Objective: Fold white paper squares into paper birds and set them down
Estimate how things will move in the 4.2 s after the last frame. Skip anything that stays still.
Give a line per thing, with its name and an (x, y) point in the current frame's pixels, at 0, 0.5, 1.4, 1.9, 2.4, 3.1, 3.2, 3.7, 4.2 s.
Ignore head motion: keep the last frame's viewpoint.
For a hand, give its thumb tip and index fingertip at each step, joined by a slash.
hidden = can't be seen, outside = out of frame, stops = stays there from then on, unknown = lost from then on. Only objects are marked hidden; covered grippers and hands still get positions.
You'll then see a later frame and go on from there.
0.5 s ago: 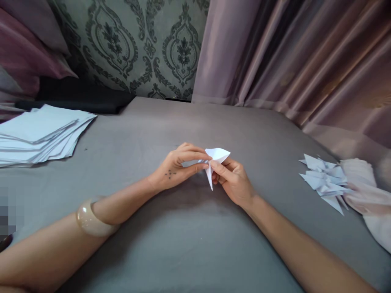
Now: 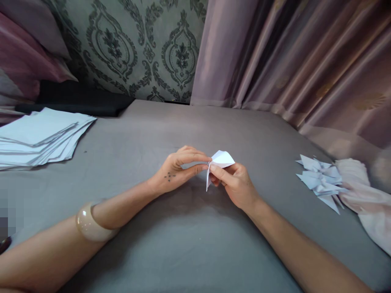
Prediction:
partly folded white paper bird: (219, 162) (220, 162) (219, 157) (217, 159) (216, 157) (205, 157) stops
left hand: (207, 169)/(215, 163) (211, 171)/(219, 164) (210, 167)/(215, 164) (208, 164)/(212, 165) (204, 164)/(208, 164) (189, 162)/(195, 161) (192, 166)/(198, 165) stops
right hand: (211, 167)/(211, 175) (216, 165)/(214, 171) (213, 168)/(207, 170) (214, 171)/(214, 154) (213, 168)/(209, 164) (202, 171)/(196, 168) (203, 170)/(198, 167) (201, 181)/(198, 178) (199, 181)/(196, 170)

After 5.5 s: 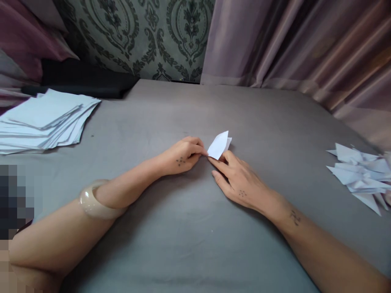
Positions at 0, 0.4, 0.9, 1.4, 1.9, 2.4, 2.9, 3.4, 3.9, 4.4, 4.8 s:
left hand: (199, 154)/(210, 157) (201, 159)/(206, 161) (195, 149)/(201, 151) (201, 157)/(213, 160) (201, 157)/(209, 161) (199, 159)/(209, 162) (209, 170)/(212, 166) (209, 170)/(217, 165) (212, 173)/(221, 166) (207, 163)/(211, 165) (204, 163)/(211, 164)
right hand: (216, 173)/(208, 160) (219, 170)/(224, 161) (222, 168)/(217, 169) (222, 167)/(217, 168) (224, 167)/(219, 168) (229, 174)/(219, 167) (229, 174)/(220, 170) (231, 172)/(220, 171) (235, 158)/(229, 154) (231, 152)/(227, 149) (226, 152)/(224, 155)

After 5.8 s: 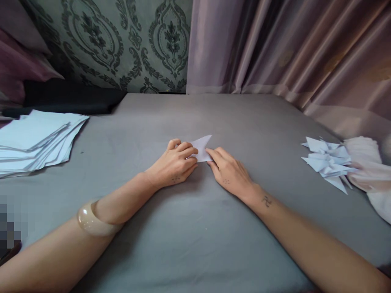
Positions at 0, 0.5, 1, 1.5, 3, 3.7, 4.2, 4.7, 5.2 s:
left hand: (197, 164)/(194, 164) (197, 162)/(197, 152) (198, 158)/(195, 160) (196, 160)/(195, 164) (197, 158)/(194, 160) stops
right hand: (210, 162)/(205, 153) (211, 162)/(204, 153) (207, 164)/(206, 162) (211, 165)/(209, 167) (212, 163)/(214, 163) (215, 165)/(204, 166) (214, 171)/(205, 175) (202, 175)/(199, 165) (203, 173)/(204, 172)

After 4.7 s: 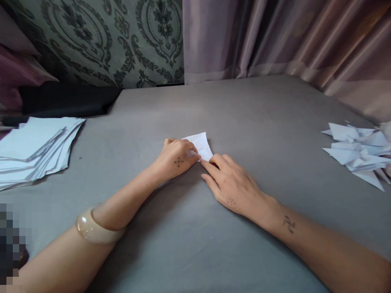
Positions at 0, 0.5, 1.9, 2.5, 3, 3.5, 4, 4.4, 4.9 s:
left hand: (199, 155)/(196, 158) (199, 155)/(196, 157) (190, 159)/(197, 159) (197, 157)/(193, 156) (191, 158)/(198, 160) (190, 160)/(200, 162) (186, 162)/(202, 163) (188, 162)/(199, 162) (201, 159)/(194, 164)
right hand: (205, 176)/(202, 164) (206, 174)/(207, 172) (205, 176)/(202, 164) (206, 176)/(201, 164) (206, 176)/(200, 164) (208, 175)/(200, 166) (214, 167)/(206, 164) (214, 158)/(210, 159) (211, 157)/(210, 159)

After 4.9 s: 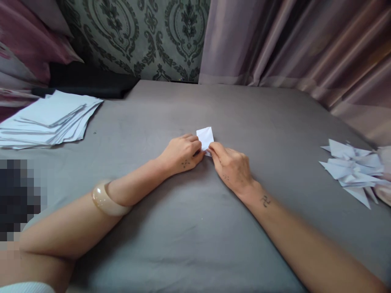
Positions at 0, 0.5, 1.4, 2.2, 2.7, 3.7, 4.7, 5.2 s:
left hand: (203, 151)/(196, 155) (201, 155)/(195, 158) (189, 155)/(202, 158) (201, 163)/(205, 161) (203, 166)/(213, 159) (197, 147)/(196, 116) (205, 154)/(200, 157) (204, 153)/(200, 155)
right hand: (213, 150)/(211, 153) (216, 152)/(212, 154) (221, 159)/(214, 162) (226, 154)/(218, 150) (226, 151)/(220, 146) (220, 150)/(215, 152) (216, 158)/(214, 161) (216, 157)/(215, 161)

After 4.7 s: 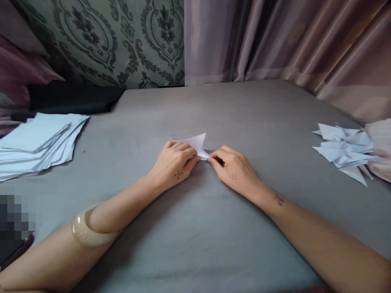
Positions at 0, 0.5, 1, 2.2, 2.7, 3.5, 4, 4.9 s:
left hand: (199, 157)/(196, 160) (199, 155)/(195, 158) (198, 155)/(195, 158) (198, 155)/(196, 157) (185, 156)/(186, 159) (198, 152)/(194, 134) (195, 154)/(192, 158) (189, 166)/(200, 166)
right hand: (211, 159)/(210, 162) (212, 158)/(212, 162) (223, 158)/(217, 156) (215, 163)/(202, 163) (212, 167)/(201, 164) (211, 166)/(202, 165) (203, 158)/(202, 161) (211, 151)/(213, 156)

